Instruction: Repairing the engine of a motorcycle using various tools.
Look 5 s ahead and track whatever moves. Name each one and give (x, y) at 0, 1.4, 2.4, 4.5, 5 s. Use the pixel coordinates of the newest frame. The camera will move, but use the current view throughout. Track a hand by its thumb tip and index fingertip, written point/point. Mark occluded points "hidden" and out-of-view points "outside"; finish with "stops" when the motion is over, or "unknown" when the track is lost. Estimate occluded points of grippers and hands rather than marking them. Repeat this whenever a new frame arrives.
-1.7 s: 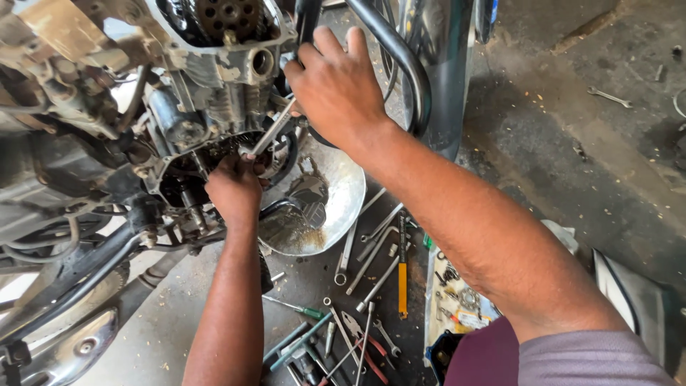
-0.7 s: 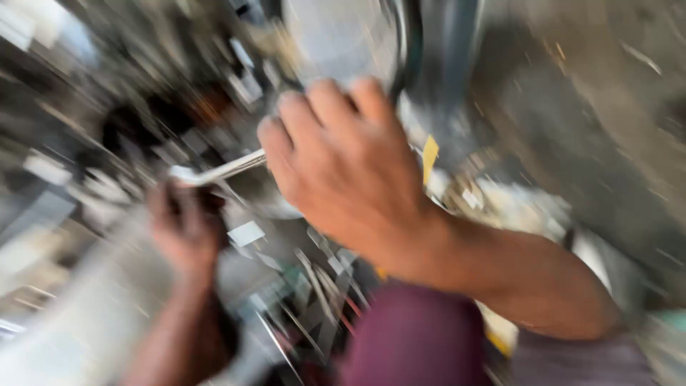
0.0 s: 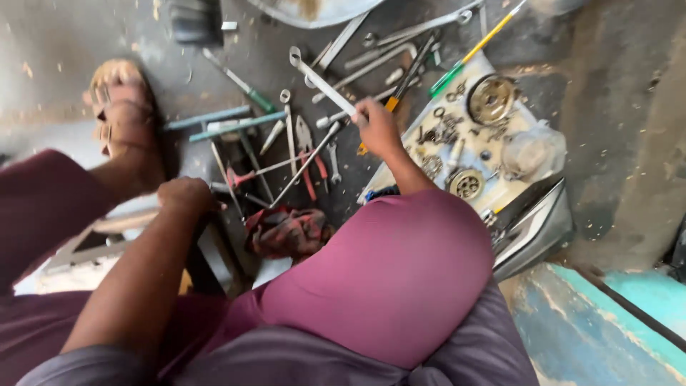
long silver ring spanner: (325, 87) (290, 92) stops
red checked rag: (287, 232) (287, 244) (296, 268) hidden hidden
left hand: (224, 211)/(200, 194) (296, 265)/(277, 240) (314, 226)/(305, 229) unknown
right hand: (351, 118)/(353, 113) (426, 181)/(425, 176) (320, 265)/(307, 246) unknown

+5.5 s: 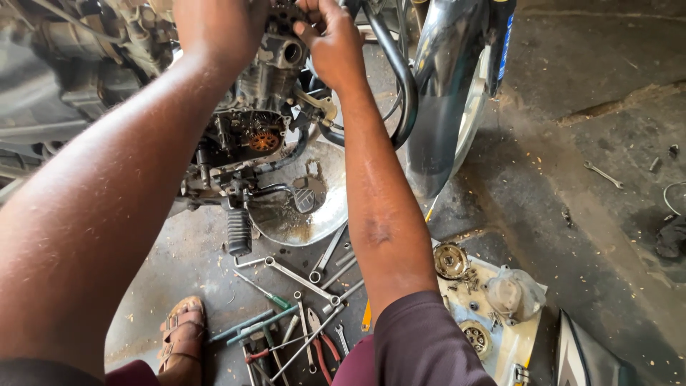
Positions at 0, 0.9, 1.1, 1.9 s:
perforated cam sprocket: (278, 19) (146, 96) (165, 196) (167, 262)
left hand: outside (165, 78)/(144, 80) (130, 212)/(122, 203) (140, 278)/(141, 264)
right hand: (294, 23)/(300, 7) (296, 4)/outside outside (303, 15)/(303, 3)

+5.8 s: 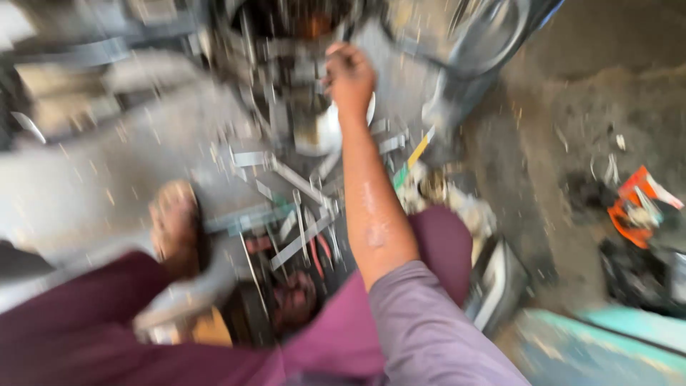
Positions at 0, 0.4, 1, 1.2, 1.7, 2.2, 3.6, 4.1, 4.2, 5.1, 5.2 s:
red T-handle wrench: (268, 241) (268, 241) (268, 241) (276, 218) (281, 211) (365, 112) (361, 72) (365, 82) (361, 78) (359, 65) (357, 72)
right hand: (336, 49)/(335, 43) (313, 180)/(315, 187) (282, 229)/(286, 231) (287, 235)/(287, 232) (284, 222)/(289, 212) (352, 114)/(366, 102) (365, 118)/(360, 103) (385, 107)/(411, 97) (394, 105)/(401, 94) (357, 118)/(359, 96) (357, 124)/(362, 101)

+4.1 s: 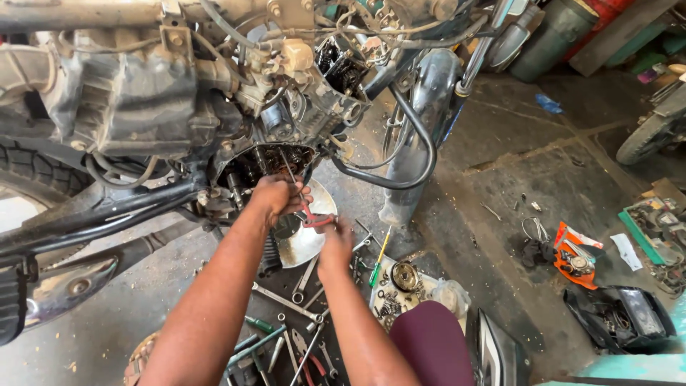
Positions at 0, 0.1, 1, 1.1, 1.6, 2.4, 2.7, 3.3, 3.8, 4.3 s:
right hand: (323, 218)/(338, 207) (328, 215)/(331, 207) (306, 230)/(302, 215) (307, 234)/(305, 218) (326, 217)/(325, 212) (316, 217)/(316, 203) (317, 200)/(306, 214) (310, 218)/(319, 221) (307, 211)/(305, 210) (295, 213)/(292, 212)

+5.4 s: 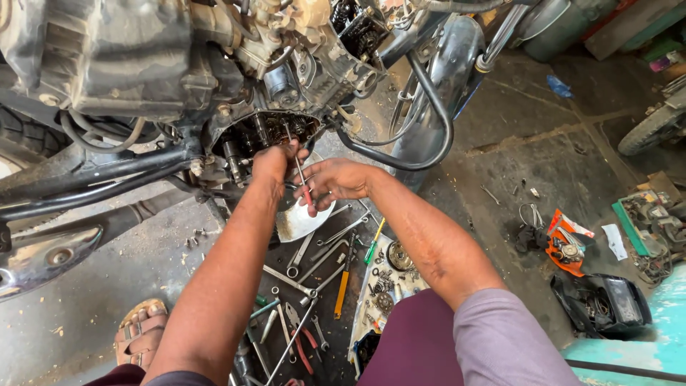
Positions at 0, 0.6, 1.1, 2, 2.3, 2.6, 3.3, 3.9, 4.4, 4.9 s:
red T-handle wrench: (303, 181) (317, 205) (349, 245) (359, 283) (363, 284) (364, 284) (366, 286) (395, 298) (411, 309) (424, 313)
black curved chain guide: hidden hidden hidden hidden hidden hidden (271, 177) (358, 211) (364, 210) (370, 224)
left hand: (295, 139)/(300, 141) (284, 121)/(287, 123) (274, 122)/(282, 133) (256, 137)/(257, 142) (251, 129)/(246, 139) (247, 131)/(251, 138) (265, 173)/(263, 178) (335, 236)/(338, 228) (352, 247)/(357, 231) (363, 265)/(357, 243)
right hand: (307, 185)/(298, 183) (322, 214)/(314, 204) (351, 259)/(341, 247) (356, 294)/(348, 281) (359, 292)/(350, 280) (361, 294)/(352, 281) (362, 300)/(353, 286) (401, 319)/(383, 301) (418, 326)/(397, 311) (417, 327)/(407, 306)

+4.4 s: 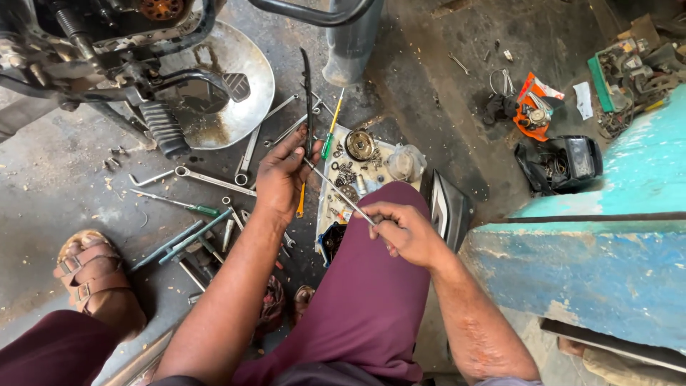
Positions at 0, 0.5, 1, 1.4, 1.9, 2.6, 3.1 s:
red T-handle wrench: (364, 217) (378, 220) (355, 198) (367, 209) (361, 204) (268, 251) (223, 275)
black curved chain guide: (309, 103) (320, 120) (308, 127) (308, 120) (306, 143) (287, 103) (380, 148)
left hand: (299, 151)/(304, 131) (317, 170)/(308, 145) (306, 174)/(302, 156) (297, 166)/(299, 155) (298, 170)/(302, 161) (276, 159)/(276, 158) (337, 185)/(343, 186)
right hand: (381, 228)/(358, 215) (378, 230)/(367, 209) (368, 221)/(361, 193) (374, 227)/(363, 199) (382, 231)/(368, 206) (319, 250)/(305, 234) (348, 200)/(349, 181)

